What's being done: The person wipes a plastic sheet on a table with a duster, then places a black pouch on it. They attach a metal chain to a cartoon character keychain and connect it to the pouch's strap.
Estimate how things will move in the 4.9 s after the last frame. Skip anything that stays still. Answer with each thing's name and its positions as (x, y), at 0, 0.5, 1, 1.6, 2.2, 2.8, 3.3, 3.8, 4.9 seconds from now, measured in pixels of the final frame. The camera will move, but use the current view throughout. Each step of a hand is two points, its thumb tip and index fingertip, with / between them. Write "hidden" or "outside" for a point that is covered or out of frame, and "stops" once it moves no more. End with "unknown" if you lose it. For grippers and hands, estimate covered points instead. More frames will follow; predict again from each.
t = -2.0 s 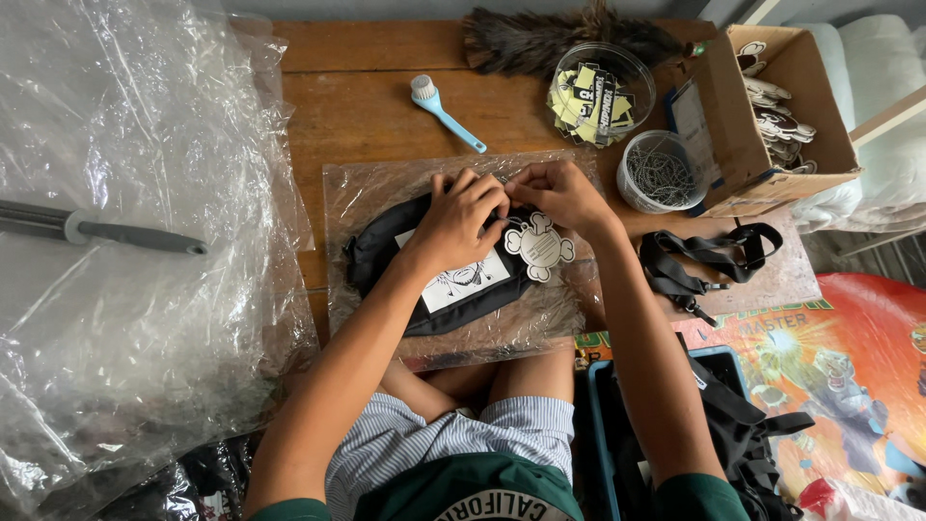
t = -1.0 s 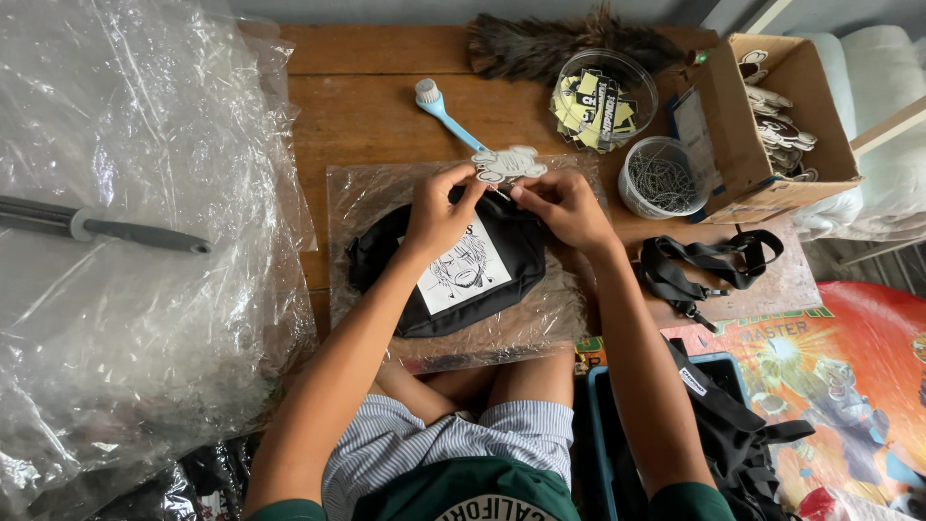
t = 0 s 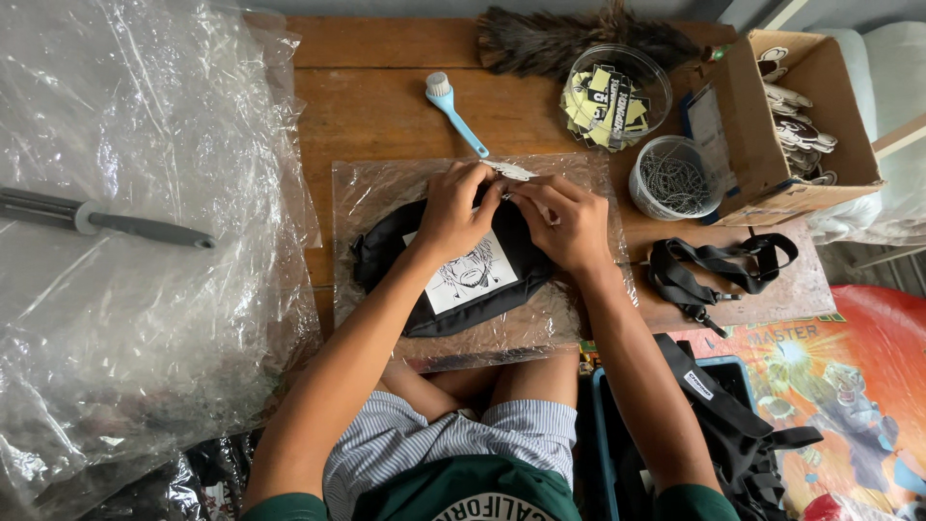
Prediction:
cartoon skull-and-crossbones keychain: (509, 171) (522, 183) hidden hidden hidden hidden hidden hidden (531, 247)
left hand: (504, 183)/(494, 187) (502, 203)/(503, 195) (504, 195)/(507, 191) (508, 198)/(507, 194) (515, 200)/(509, 190) (508, 195)/(506, 194) (503, 209)/(501, 207) (498, 203)/(505, 176) (490, 240)/(494, 200)
right hand: (513, 191)/(513, 190) (520, 191)/(510, 193) (522, 190)/(521, 187) (521, 188)/(525, 191) (529, 196)/(536, 196) (533, 186)/(540, 187) (538, 169)/(555, 173) (537, 175)/(542, 158) (599, 246)/(617, 207)

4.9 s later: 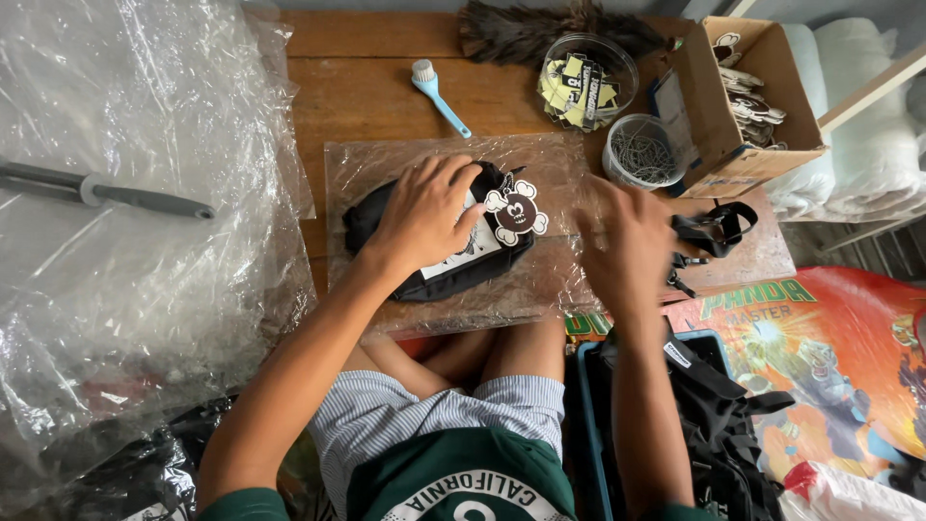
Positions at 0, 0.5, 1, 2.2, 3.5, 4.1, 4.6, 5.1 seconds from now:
cartoon skull-and-crossbones keychain: (515, 213) (521, 216) (483, 209) (477, 196) stops
black strap with clips: (706, 234) (687, 233) (703, 226) (676, 237) (624, 216) stops
left hand: (477, 207)/(480, 170) (532, 177)/(512, 165) (499, 170)/(508, 167) (504, 163)/(500, 168) (487, 143)/(486, 139) stops
right hand: (577, 212)/(593, 176) (680, 272)/(686, 269) (615, 193)/(635, 176) (692, 237)/(720, 239) (516, 121)/(503, 113) (497, 129)/(499, 137) (504, 125)/(498, 136) (506, 137)/(502, 147)

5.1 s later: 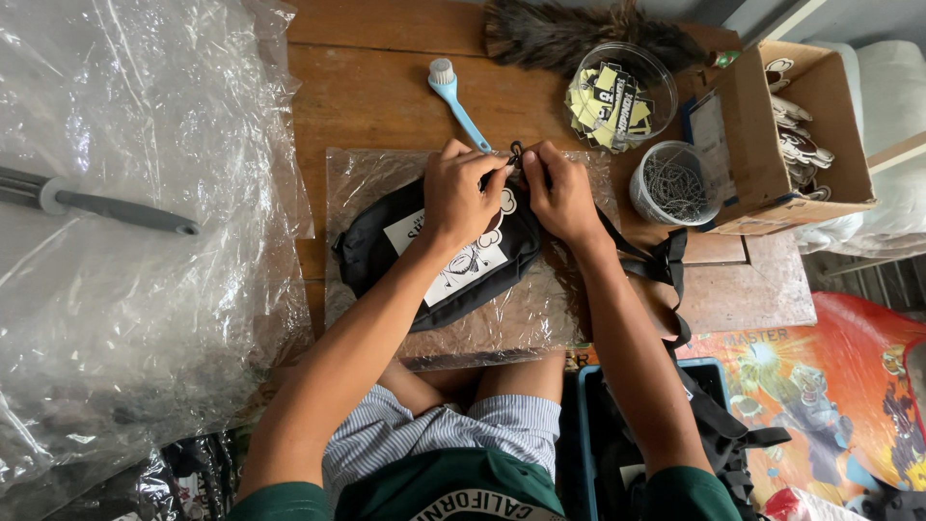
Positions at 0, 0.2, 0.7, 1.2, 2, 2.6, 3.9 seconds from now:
black strap with clips: (655, 263) (656, 264) (656, 265) (656, 262) (656, 256) (652, 257) (571, 258)
left hand: (507, 168)/(510, 161) (505, 169)/(510, 163) (505, 166)/(505, 160) (510, 177)/(530, 153) (518, 173)/(518, 158) (519, 176)/(521, 159) (334, 252)/(334, 242)
right hand: (532, 157)/(526, 166) (530, 159)/(523, 174) (521, 168)/(526, 187) (526, 158)/(529, 182) (819, 288)/(803, 271) (681, 367)/(640, 346) (644, 259)/(646, 273)

